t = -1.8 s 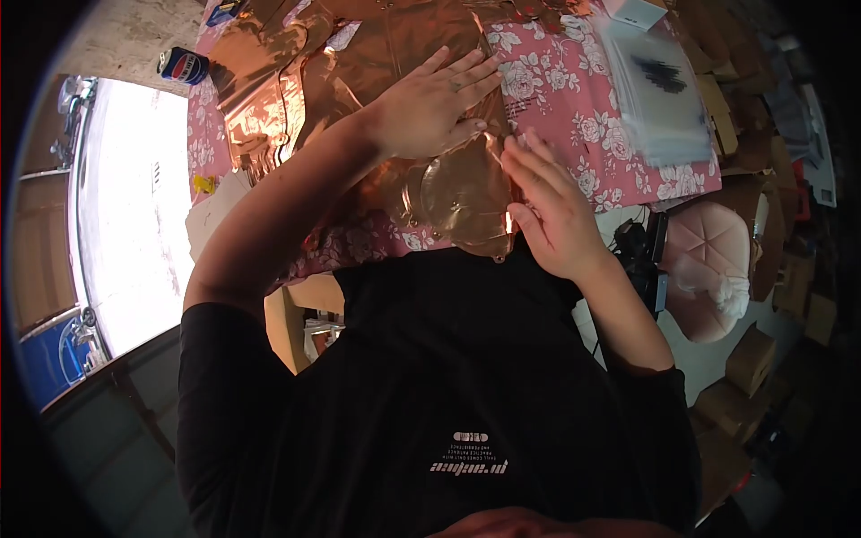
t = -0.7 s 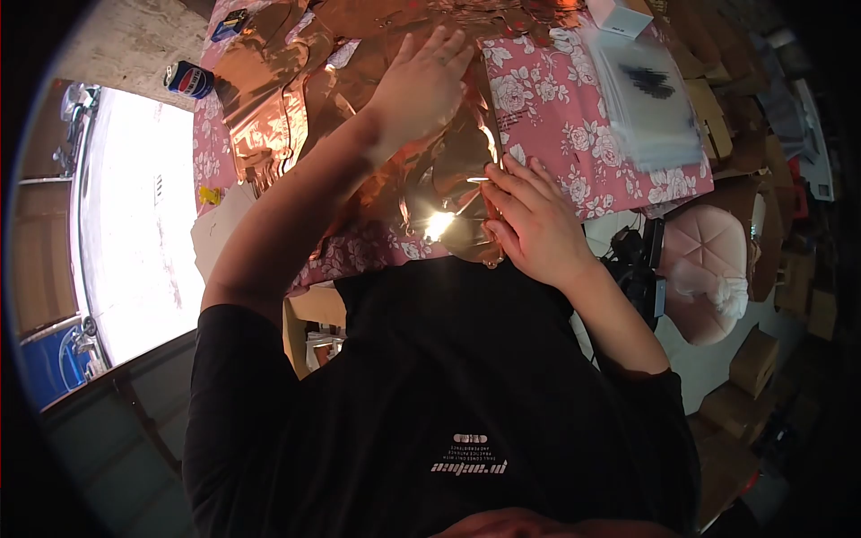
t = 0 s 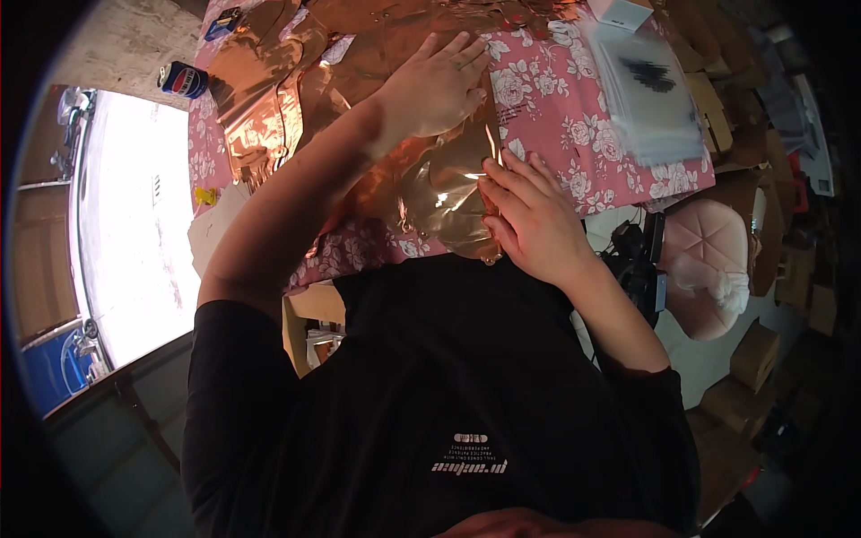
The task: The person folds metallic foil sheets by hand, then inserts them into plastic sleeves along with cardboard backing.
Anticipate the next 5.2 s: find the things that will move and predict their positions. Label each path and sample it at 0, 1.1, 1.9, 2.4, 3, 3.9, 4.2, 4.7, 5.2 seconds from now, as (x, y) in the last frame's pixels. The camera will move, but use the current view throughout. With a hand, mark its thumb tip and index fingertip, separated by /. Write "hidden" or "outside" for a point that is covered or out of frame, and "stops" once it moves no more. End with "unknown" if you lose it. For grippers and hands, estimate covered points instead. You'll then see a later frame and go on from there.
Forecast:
copper foil balloon sheet: (451, 145) (423, 134) (406, 140) (406, 142) (407, 135) (432, 138) (436, 138) stops
left hand: (477, 91)/(485, 50) (358, 75)/(350, 40) (307, 176)/(289, 183) (304, 173)/(285, 177) (310, 143)/(309, 144) (425, 159)/(406, 90) (414, 126)/(398, 79) (411, 131)/(394, 68) (398, 127)/(400, 81)

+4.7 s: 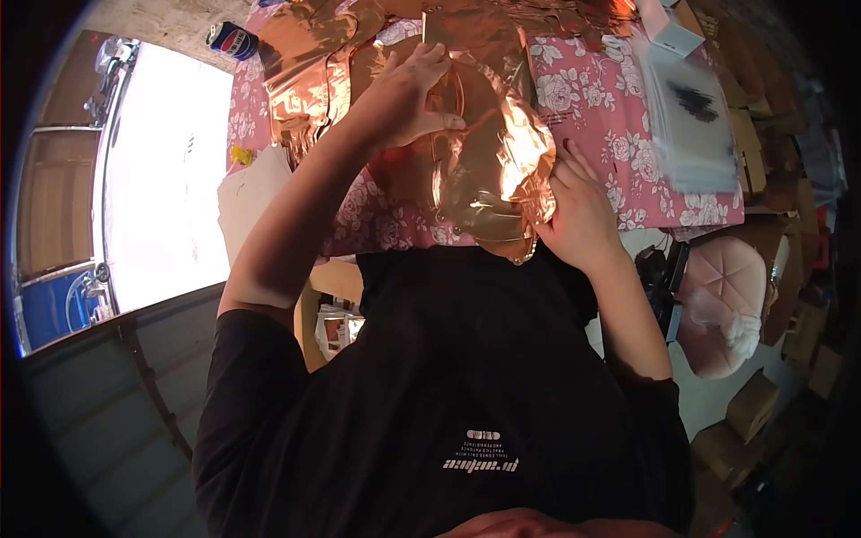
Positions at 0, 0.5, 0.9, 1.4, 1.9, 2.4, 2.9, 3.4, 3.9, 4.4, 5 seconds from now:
copper foil balloon sheet: (484, 134) (484, 134) (483, 135) (487, 135) (485, 138) (483, 136) (492, 134) (496, 137) (495, 136) (471, 72) (478, 105)
yellow FALL card with beige back: (253, 199) (253, 199) (253, 199) (253, 199) (253, 199) (253, 199) (253, 199) (253, 199) (253, 199) (253, 199) (259, 218)
left hand: (457, 121)/(448, 57) (445, 115)/(452, 71) (453, 120)/(455, 58) (457, 156)/(468, 90) (443, 124)/(457, 83) (440, 122)/(445, 81) (467, 160)/(475, 108) (473, 174)/(481, 117) (471, 203)/(486, 156) (464, 216)/(475, 166) (469, 204)/(478, 155)
right hand: (530, 206)/(534, 164) (527, 204)/(529, 158) (529, 199)/(525, 161) (565, 174)/(553, 146) (531, 203)/(533, 172) (529, 204)/(531, 177) (534, 189)/(531, 170) (531, 182)/(532, 168) (544, 166)/(544, 157) (370, 181)/(361, 162) (291, 271)/(298, 269)

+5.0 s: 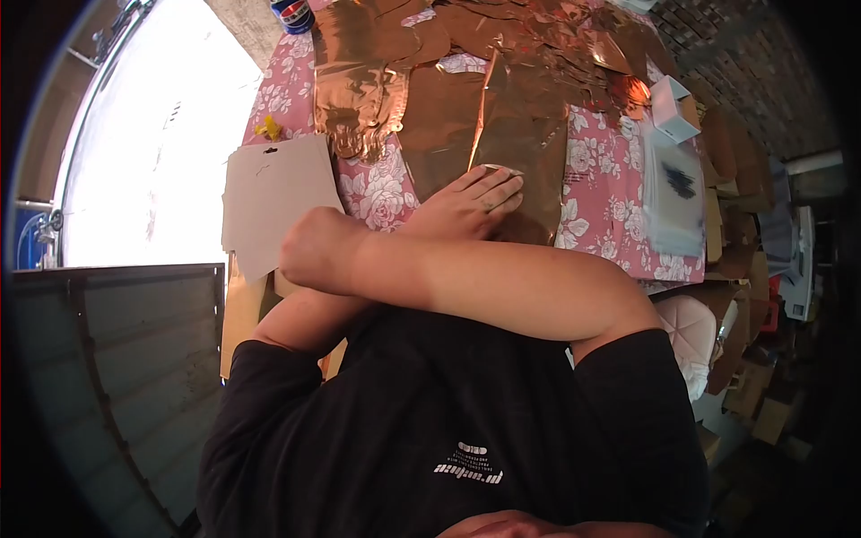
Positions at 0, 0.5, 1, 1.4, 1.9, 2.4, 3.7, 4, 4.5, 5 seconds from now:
copper foil balloon sheet: (518, 151) (521, 153) (525, 198) (523, 202) (512, 197) (512, 197) (527, 130) stops
yellow FALL card with beige back: (280, 199) (258, 253) (526, 127) (515, 129) (518, 129) (520, 131) (474, 108) (480, 109) (497, 92) (493, 87)
left hand: (500, 233)/(517, 193) (504, 231)/(520, 193) (502, 234)/(523, 196) (499, 233)/(519, 196) (501, 140)/(524, 127) (496, 146)/(515, 133) (482, 128)/(478, 122) (494, 155)/(482, 134) (485, 150)/(488, 130) (485, 148)/(501, 114)
right hand: (306, 263)/(313, 263) (320, 253)/(314, 230) (547, 172)/(537, 158) (548, 167)/(528, 155) (550, 166)/(528, 156) (574, 225)/(556, 200) (574, 107)/(568, 111) (564, 107)/(556, 110) (560, 180)/(581, 180) (562, 165)/(575, 166)

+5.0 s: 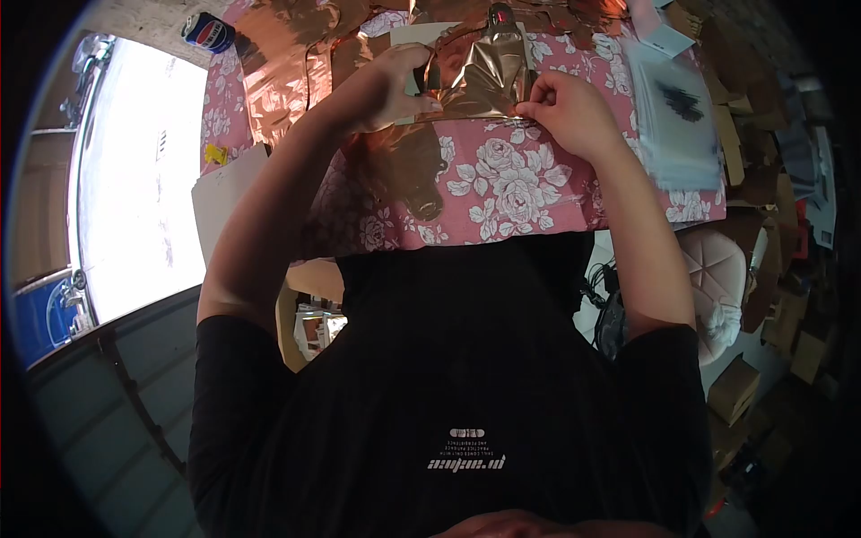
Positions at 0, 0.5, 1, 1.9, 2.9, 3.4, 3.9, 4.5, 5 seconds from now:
copper foil balloon sheet: (479, 75) (471, 68) (474, 65) (470, 49) (458, 23) (462, 18) (462, 18) (468, 14) (456, 5)
yellow FALL card with beige back: (424, 38) (453, 67) (463, 67) (483, 102) (471, 83) (473, 83) (485, 84) stops
left hand: (428, 108)/(437, 65) (509, 172)/(506, 102) (510, 172)/(491, 98) (505, 173)/(484, 114) (508, 176)/(486, 138) (434, 82)/(428, 18) (489, 109)/(472, 55) (490, 106)/(474, 52) unknown
right hand: (525, 105)/(542, 103) (522, 108)/(539, 106) (527, 27)/(511, 13) (576, 146)/(547, 117) (504, 85)/(498, 59) (504, 89)/(495, 60) (499, 55)/(498, 35) outside outside

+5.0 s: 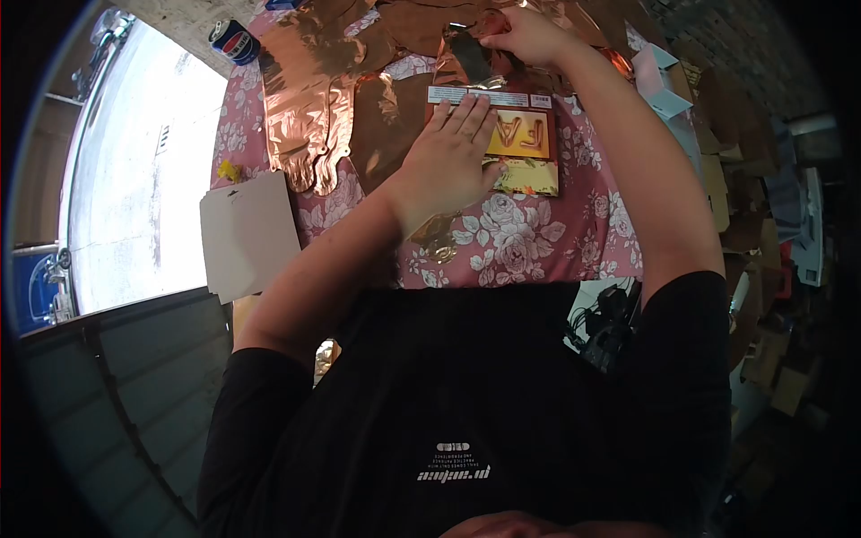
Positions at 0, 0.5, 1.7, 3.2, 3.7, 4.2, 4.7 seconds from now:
copper foil balloon sheet: (482, 65) (479, 70) (490, 135) (480, 136) (478, 135) (500, 129) (500, 124)
yellow FALL card with beige back: (494, 140) (494, 140) (480, 171) (573, 202) stops
right hand: (484, 54)/(485, 39) (498, 71)/(503, 62) (512, 159)/(535, 106) (502, 164)/(498, 141) (500, 165)/(497, 142) (505, 166)/(503, 143) (609, 105)/(611, 97)

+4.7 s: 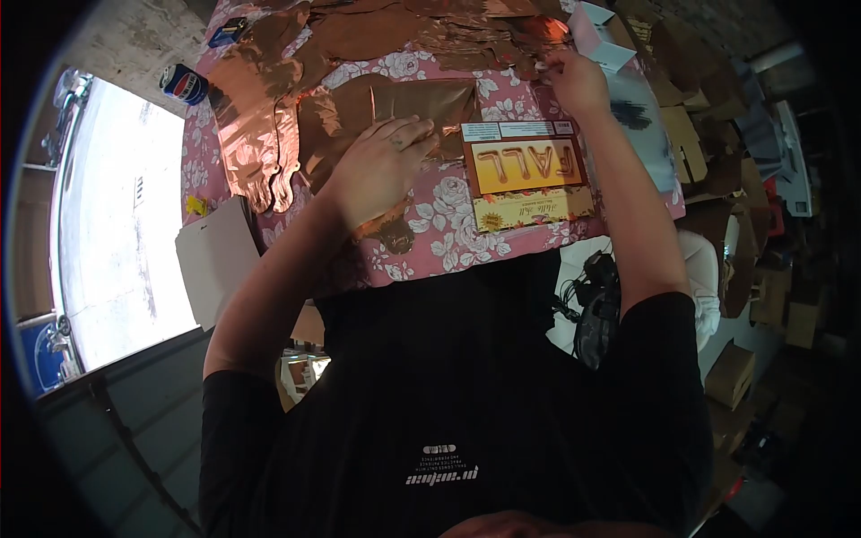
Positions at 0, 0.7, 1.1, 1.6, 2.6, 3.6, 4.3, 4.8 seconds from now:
copper foil balloon sheet: (430, 108) (421, 112) (413, 114) (419, 117) (433, 155) hidden (494, 111) (444, 241)
yellow FALL card with beige back: (529, 172) (529, 172) (529, 172) (528, 171) (434, 109) (438, 122) (437, 122) (457, 241)
small white ribbon bundle: hidden (440, 19) (421, 78) (433, 112) hidden hidden hidden hidden
left hand: (417, 161)/(432, 138) (412, 164)/(430, 138) (411, 168)/(431, 135) (415, 164)/(430, 142) (404, 184)/(410, 169) (411, 165)/(416, 140) (407, 162)/(416, 134) (350, 126)/(392, 146)
right hand: (548, 69)/(550, 61) (444, 14)/(465, 19) (435, 80)/(436, 72) (553, 235)/(533, 184) (463, 151)/(443, 137) (436, 95)/(423, 60) (451, 118)/(434, 93) (514, 225)/(503, 215)

